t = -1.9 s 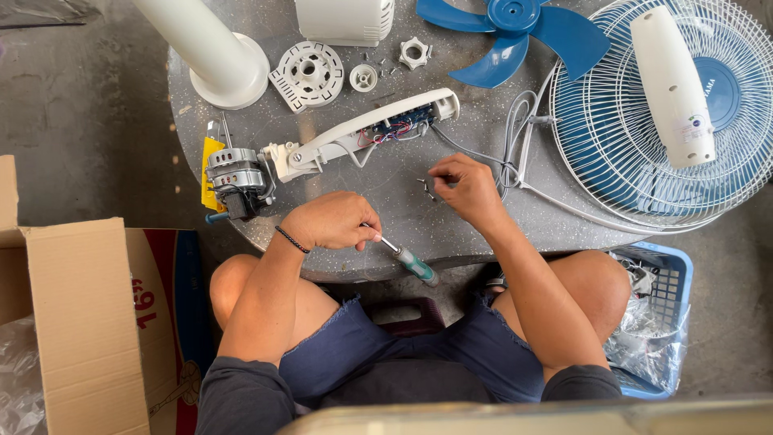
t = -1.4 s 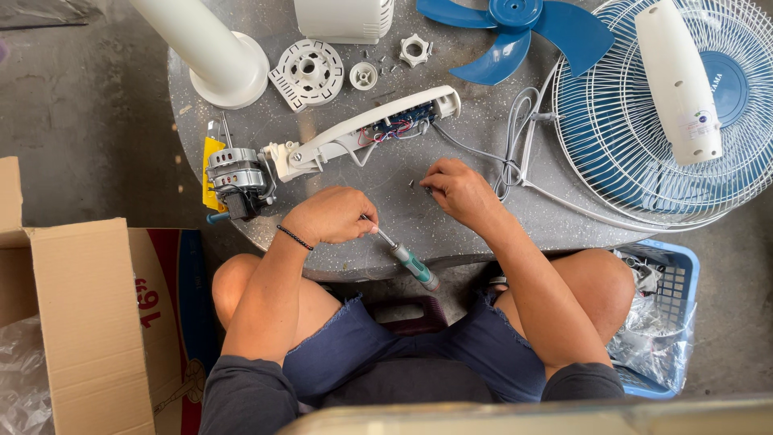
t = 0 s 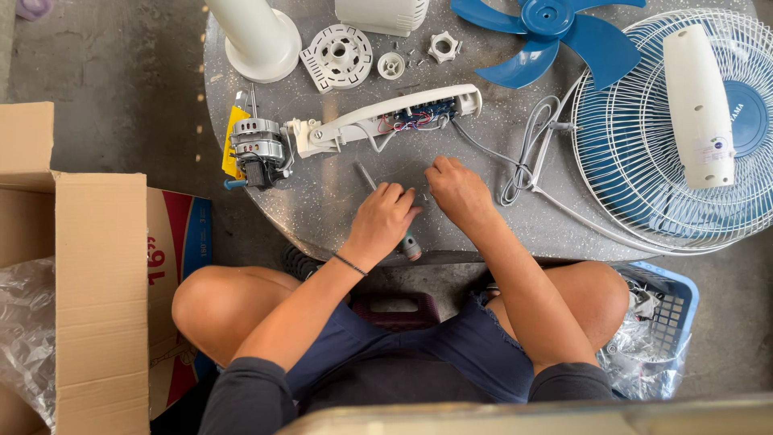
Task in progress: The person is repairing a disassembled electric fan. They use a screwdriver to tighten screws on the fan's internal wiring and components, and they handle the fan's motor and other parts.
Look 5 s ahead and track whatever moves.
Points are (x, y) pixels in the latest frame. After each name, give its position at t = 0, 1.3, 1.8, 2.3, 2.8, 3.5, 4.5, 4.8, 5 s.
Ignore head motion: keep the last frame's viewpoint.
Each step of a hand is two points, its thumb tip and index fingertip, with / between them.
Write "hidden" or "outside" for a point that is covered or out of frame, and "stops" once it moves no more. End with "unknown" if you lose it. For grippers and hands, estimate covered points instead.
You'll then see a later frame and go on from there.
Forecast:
green-handled screwdriver: (389, 213) (392, 204) (392, 204) (392, 204) (413, 210) (435, 189) stops
bunch of small screws: (426, 193) hidden hidden (291, 95) stops
left hand: (416, 213)/(413, 194) (264, 90)/(268, 87) (272, 83)/(271, 81) (256, 83)/(247, 74) (376, 151)/(368, 137) (352, 168)/(348, 119) (347, 123)/(350, 109) stops
right hand: (434, 185)/(435, 181) (293, 98)/(292, 95) (297, 92)/(294, 90) (402, 130)/(411, 125) (421, 235)/(434, 220) (442, 211)/(449, 203) (441, 208)/(440, 205) stops

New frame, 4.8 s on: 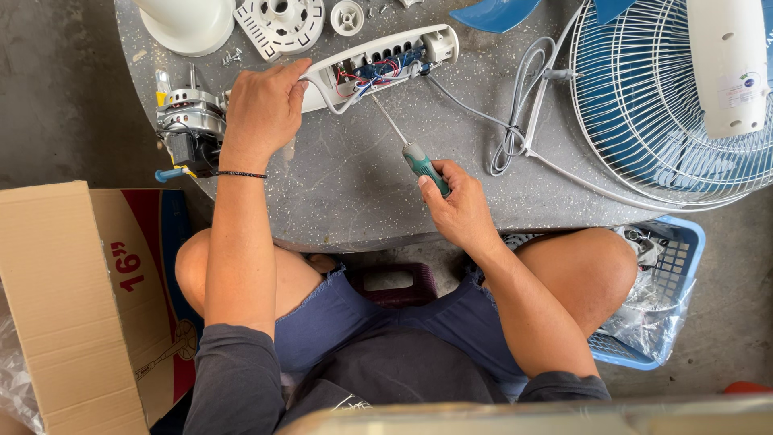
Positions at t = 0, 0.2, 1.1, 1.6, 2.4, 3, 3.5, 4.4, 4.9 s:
green-handled screwdriver: (413, 152) (412, 153) (401, 144) (397, 142) (392, 140) (393, 137) (387, 135) (398, 134) (391, 137)
left hand: (304, 82)/(308, 64) (306, 82)/(308, 64) (311, 96)/(312, 67) (311, 98)/(312, 67) (313, 97)/(313, 67) (312, 96)/(314, 69) (311, 95)/(313, 69) (313, 108)/(310, 62) (308, 106)/(310, 61)
right hand: (422, 180)/(423, 174) (421, 181)/(423, 173) (409, 171)/(411, 165) (403, 167)/(405, 162) (401, 161)/(391, 172) (397, 164)/(407, 145) (398, 176)/(390, 158) (404, 168)/(419, 141) (397, 168)/(413, 142)

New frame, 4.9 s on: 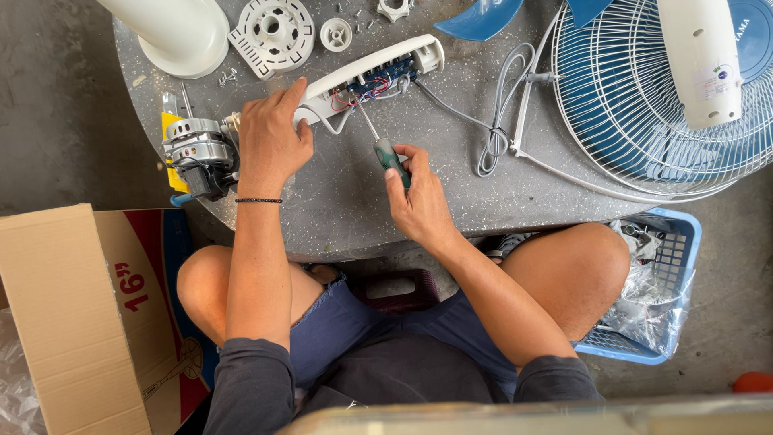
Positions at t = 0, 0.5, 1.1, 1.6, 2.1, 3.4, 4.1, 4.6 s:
green-handled screwdriver: (383, 147) (399, 153) (419, 185) (448, 165) (473, 130) (444, 119) (435, 122) (440, 117)
small silver screw: hidden (360, 104) (348, 148) (349, 166) (366, 163) stops
left hand: (302, 122)/(301, 79) (301, 124)/(301, 81) (345, 160)/(349, 130) (351, 171)/(350, 163) (367, 167)/(368, 157) (314, 97)/(307, 83) stops
right hand: (390, 176)/(404, 151) (409, 183)/(419, 165) (443, 212)/(455, 191) (469, 192)/(481, 169) (485, 160)/(501, 141) (452, 136)/(454, 130) (452, 134)/(432, 140) (444, 143)/(457, 122)

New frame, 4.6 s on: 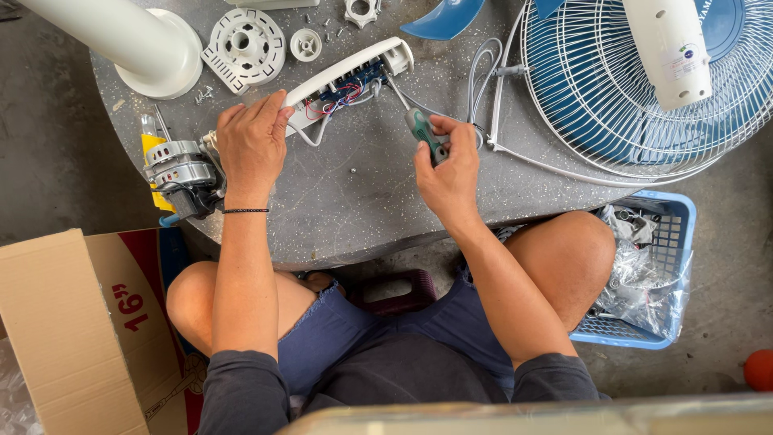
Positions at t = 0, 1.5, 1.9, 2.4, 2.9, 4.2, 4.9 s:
green-handled screwdriver: (414, 118) (412, 125) (422, 139) (416, 167) (404, 183) (416, 161) (356, 153)
small silver screw: hidden hidden (386, 86) (354, 129) (342, 162) (351, 172) (351, 172)
left hand: (290, 107)/(282, 94) (291, 106)/(284, 93) (291, 107)/(282, 94) (288, 113)/(279, 93) (341, 170)/(336, 157) (299, 136)/(287, 116) (299, 102)/(293, 90)
right hand: (421, 143)/(432, 122) (415, 158)/(425, 128) (430, 168)/(440, 141) (440, 193)/(437, 166) (429, 204)/(421, 178) (425, 180)/(442, 168) (371, 175)/(370, 177)

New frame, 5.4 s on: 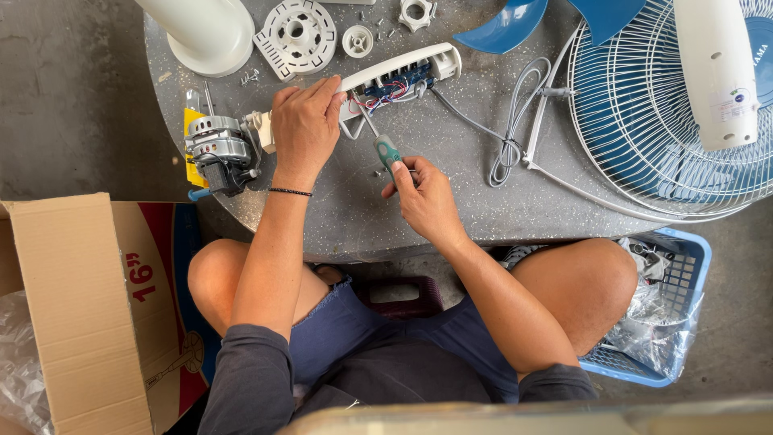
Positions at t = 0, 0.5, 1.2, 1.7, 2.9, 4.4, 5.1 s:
green-handled screwdriver: (384, 146) (384, 146) (390, 141) (369, 144) (373, 138) stops
white fan control housing with attached motor: (332, 103) (331, 103) (332, 102) (332, 101) (332, 89) (331, 90) (323, 82)
left hand: (344, 93)/(339, 79) (343, 93)/(339, 80) (344, 94)/(340, 79) (343, 94)/(338, 79) (338, 89)/(336, 70) (337, 78)/(334, 63) (335, 71)/(331, 60)
right hand: (397, 164)/(391, 170) (398, 165)/(390, 172) (393, 168)/(403, 142) (356, 194)/(388, 161) (355, 194)/(388, 162) (367, 171)/(381, 154) (365, 168)/(392, 144)

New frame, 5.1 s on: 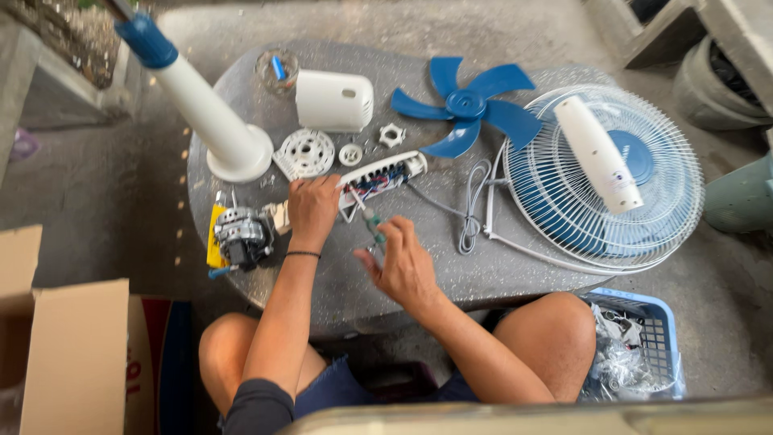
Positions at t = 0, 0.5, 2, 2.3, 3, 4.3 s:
green-handled screwdriver: (372, 222) (349, 246) (341, 251) (327, 259) (331, 243) (338, 261)
left hand: (340, 188)/(338, 181) (342, 191)/(339, 183) (342, 270)/(327, 271) (322, 280)/(309, 274) (328, 261)/(323, 246) (340, 197)/(342, 184)
right hand: (365, 248)/(385, 227) (377, 244)/(380, 228) (403, 261)/(410, 245) (401, 265)/(407, 247) (393, 196)/(386, 175) (392, 194)/(386, 182)

